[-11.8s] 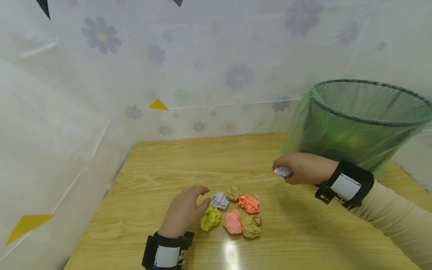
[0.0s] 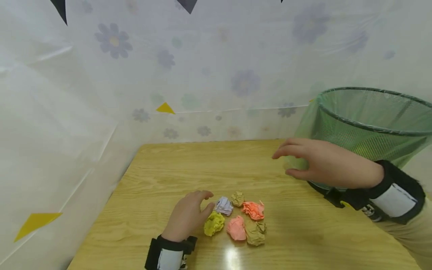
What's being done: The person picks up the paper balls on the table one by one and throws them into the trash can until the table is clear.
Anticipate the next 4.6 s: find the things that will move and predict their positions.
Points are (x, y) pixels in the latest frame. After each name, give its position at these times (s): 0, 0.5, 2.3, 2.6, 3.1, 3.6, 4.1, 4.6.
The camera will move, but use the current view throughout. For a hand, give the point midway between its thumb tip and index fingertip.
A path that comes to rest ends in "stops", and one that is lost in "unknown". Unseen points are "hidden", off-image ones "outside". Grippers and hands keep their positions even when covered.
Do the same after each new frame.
right hand: (282, 168) (269, 195) (255, 237) (255, 238) (254, 242) (252, 244) (255, 244) (259, 232)

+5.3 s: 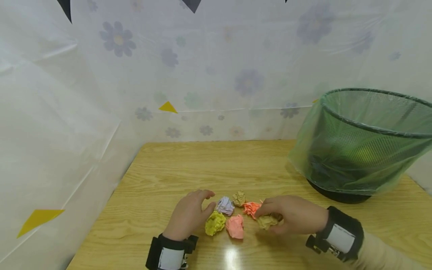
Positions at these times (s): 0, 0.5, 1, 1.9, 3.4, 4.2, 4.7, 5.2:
large tan crumpled paper ball: (268, 221) (270, 218) (272, 215) (275, 212) (281, 203) (284, 199) (286, 196) (289, 194)
right hand: (264, 225) (265, 223) (267, 219) (270, 215) (276, 206) (279, 203) (281, 200) (284, 196)

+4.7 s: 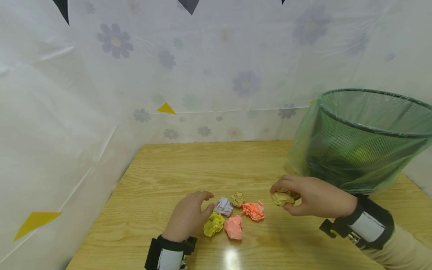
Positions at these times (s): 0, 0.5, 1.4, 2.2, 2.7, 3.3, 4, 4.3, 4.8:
large tan crumpled paper ball: (284, 197) (287, 194) (292, 188) (296, 183) (301, 179) (304, 176) (308, 173) (312, 169) (317, 165)
right hand: (279, 200) (282, 197) (287, 192) (290, 185) (295, 183) (298, 179) (302, 175) (306, 173) (312, 169)

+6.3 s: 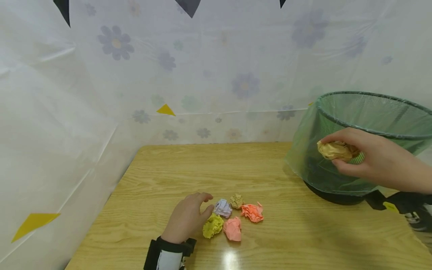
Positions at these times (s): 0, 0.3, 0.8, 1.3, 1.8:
large tan crumpled paper ball: (336, 150) (341, 146) (346, 141) (358, 130) (370, 121)
right hand: (330, 154) (334, 150) (339, 143) (350, 132) (361, 120)

